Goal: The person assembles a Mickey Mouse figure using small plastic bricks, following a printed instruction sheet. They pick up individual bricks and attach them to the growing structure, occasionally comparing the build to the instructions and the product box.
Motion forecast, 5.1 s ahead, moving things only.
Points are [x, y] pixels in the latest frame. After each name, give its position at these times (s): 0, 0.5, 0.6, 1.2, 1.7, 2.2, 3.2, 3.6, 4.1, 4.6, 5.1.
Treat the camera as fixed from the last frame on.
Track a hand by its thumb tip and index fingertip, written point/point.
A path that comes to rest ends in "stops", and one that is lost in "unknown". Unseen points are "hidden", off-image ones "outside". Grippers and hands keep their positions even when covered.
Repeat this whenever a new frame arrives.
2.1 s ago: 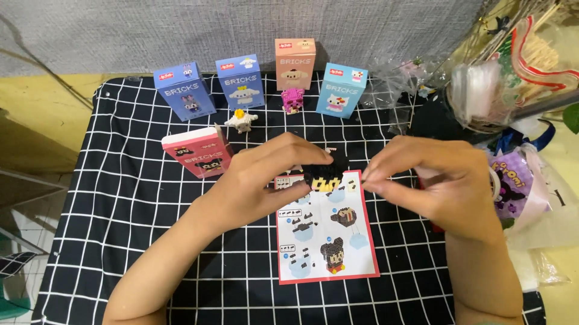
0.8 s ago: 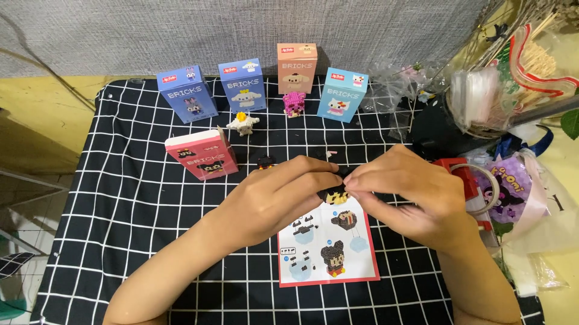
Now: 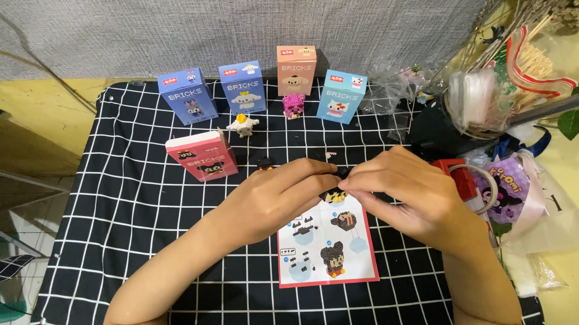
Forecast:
black and yellow brick Mickey head: [335, 188] [333, 188] [333, 188] [336, 197] [332, 194] [332, 190] [334, 189] [333, 179] [326, 173] [283, 126] [285, 126]
left hand: [322, 193]/[336, 180] [322, 194]/[335, 180] [321, 192]/[334, 180] [323, 201]/[337, 190] [322, 205]/[331, 186] [322, 201]/[332, 182] [325, 197]/[332, 182] [331, 216]/[333, 158] [326, 181]/[329, 157] [278, 132]/[279, 114] [279, 132]/[281, 114]
right hand: [351, 192]/[347, 185] [351, 194]/[346, 184] [347, 191]/[345, 185] [355, 191]/[353, 189] [353, 195]/[344, 183] [354, 200]/[346, 182] [338, 206]/[347, 184] [339, 193]/[347, 176] [331, 185]/[335, 177] [328, 223]/[317, 232] [336, 226]/[325, 224]

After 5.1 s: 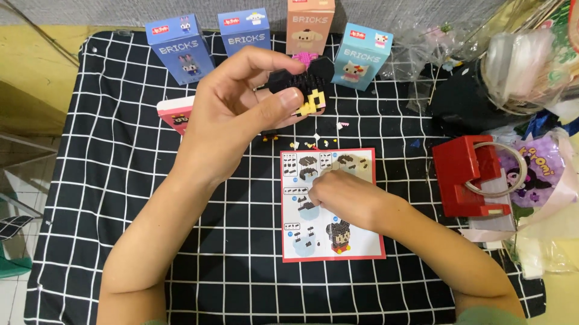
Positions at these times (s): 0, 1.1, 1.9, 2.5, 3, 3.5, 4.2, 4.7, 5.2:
black and yellow brick Mickey head: [303, 88] [311, 93] [319, 102] [342, 144] [357, 168] [358, 164] [356, 166] [358, 177] [364, 182]
left hand: [296, 95]/[298, 71] [303, 100]/[307, 77] [318, 130]/[316, 84] [341, 169]/[349, 128] [353, 193]/[368, 153] [350, 184]/[362, 156] [354, 190]/[364, 161] [357, 196]/[370, 170] [361, 201]/[377, 179]
right hand: [344, 202]/[334, 200] [322, 197]/[333, 207] [324, 202]/[321, 207] [386, 164]/[391, 176] [388, 180]/[383, 149] [405, 162]/[406, 122] [381, 176]/[382, 153] [382, 187]/[381, 150] [387, 188]/[383, 146]

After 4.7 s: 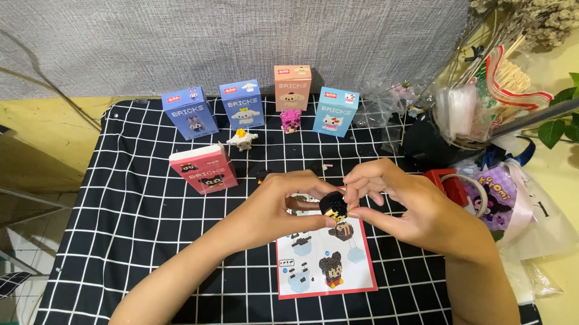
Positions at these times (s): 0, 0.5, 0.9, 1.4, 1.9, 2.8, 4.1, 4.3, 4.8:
black and yellow brick Mickey head: [334, 207] [337, 209] [336, 204] [336, 190] [333, 189] [329, 185] [331, 183] [330, 183] [332, 178]
left hand: [334, 222]/[343, 201] [335, 224]/[347, 206] [333, 222]/[339, 194] [333, 209]/[335, 183] [331, 208]/[330, 178] [330, 206]/[324, 177] [329, 204]/[329, 171] [329, 204]/[330, 167] [326, 198]/[326, 155]
right hand: [355, 214]/[348, 183] [357, 214]/[350, 180] [355, 206]/[351, 172] [358, 200]/[362, 159] [342, 208]/[350, 190] [342, 201]/[346, 192] [338, 193]/[344, 184] [345, 187]/[344, 191] [331, 191]/[345, 164]

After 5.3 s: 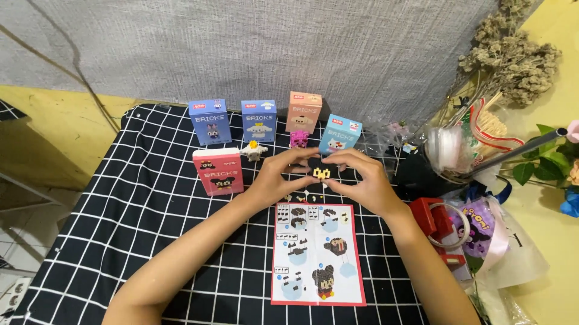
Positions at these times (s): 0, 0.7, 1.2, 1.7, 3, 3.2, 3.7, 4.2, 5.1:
black and yellow brick Mickey head: [322, 168] [312, 244] [310, 254] [305, 245] [306, 249] [306, 248] [307, 258] [307, 260] [316, 245]
left hand: [317, 178]/[320, 148] [309, 260]/[311, 236] [303, 270]/[306, 230] [292, 250]/[302, 239] [297, 253]/[299, 248] [295, 251]/[297, 245] [299, 261]/[306, 240] [301, 269]/[301, 239] [301, 258]/[297, 230]
right hand: [327, 178]/[323, 160] [314, 259]/[312, 236] [313, 272]/[309, 248] [314, 267]/[311, 242] [318, 259]/[312, 251] [309, 274]/[307, 241] [313, 276]/[313, 252] [312, 281]/[310, 254] [318, 261]/[318, 234]

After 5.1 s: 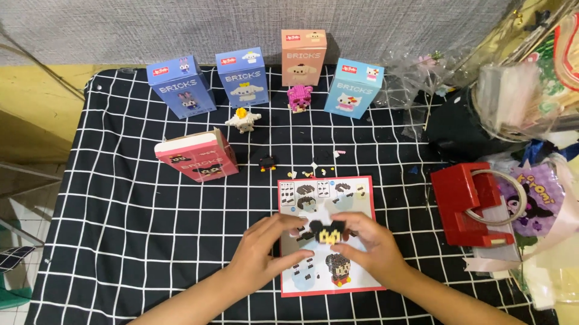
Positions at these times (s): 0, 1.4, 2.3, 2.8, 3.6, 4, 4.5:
black and yellow brick Mickey head: [328, 232] [351, 195] [345, 208] [334, 224] stops
black and red brick Mickey body with yellow feet: [267, 163] [286, 193] [320, 236] [323, 242] stops
left hand: [311, 258]/[304, 224] [285, 199]/[287, 183] [320, 245]/[321, 225] [322, 252]/[318, 219] [322, 252]/[313, 210] [322, 253]/[314, 213] [323, 250]/[311, 221]
right hand: [332, 250]/[330, 219] [355, 215]/[353, 186] [352, 215]/[347, 206] [338, 235]/[337, 220] stops

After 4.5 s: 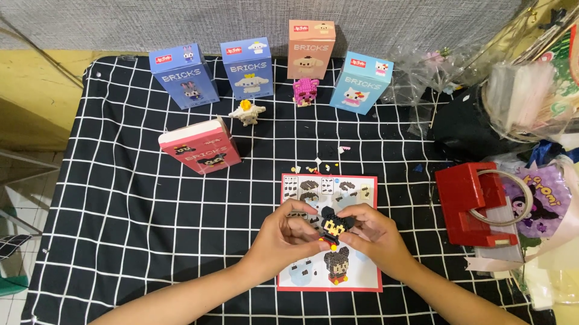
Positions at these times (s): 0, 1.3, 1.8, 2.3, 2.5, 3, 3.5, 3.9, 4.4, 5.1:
black and yellow brick Mickey head: [336, 223] [334, 222] [332, 225] [344, 212] [346, 205] [342, 215] [352, 198] [380, 202] [381, 210] [384, 216]
black and red brick Mickey body with yellow feet: [329, 241] [330, 240] [330, 243] [345, 228] [350, 221] [347, 231] [352, 221] [376, 229] [378, 235] [378, 241]
pink Mickey BRICKS box: [200, 146] [200, 146] [200, 146] [200, 146] [200, 146] [210, 150] [303, 193] [313, 192] [317, 202] [319, 207]
left hand: [328, 248]/[316, 219] [328, 249]/[310, 235] [326, 255]/[315, 235] [254, 207]/[246, 201] [136, 170]/[105, 138] [221, 177]/[196, 134] [310, 242]/[283, 150] [318, 237]/[291, 148] [317, 257]/[295, 152] [317, 268]/[298, 154]
right hand: [341, 237]/[338, 216] [332, 250]/[336, 214] [334, 252]/[336, 216] [342, 241]/[341, 204] [345, 231]/[342, 197] [337, 246]/[337, 210] [343, 230]/[354, 184] [364, 236]/[385, 189] [366, 241]/[386, 194] [365, 244]/[385, 199]

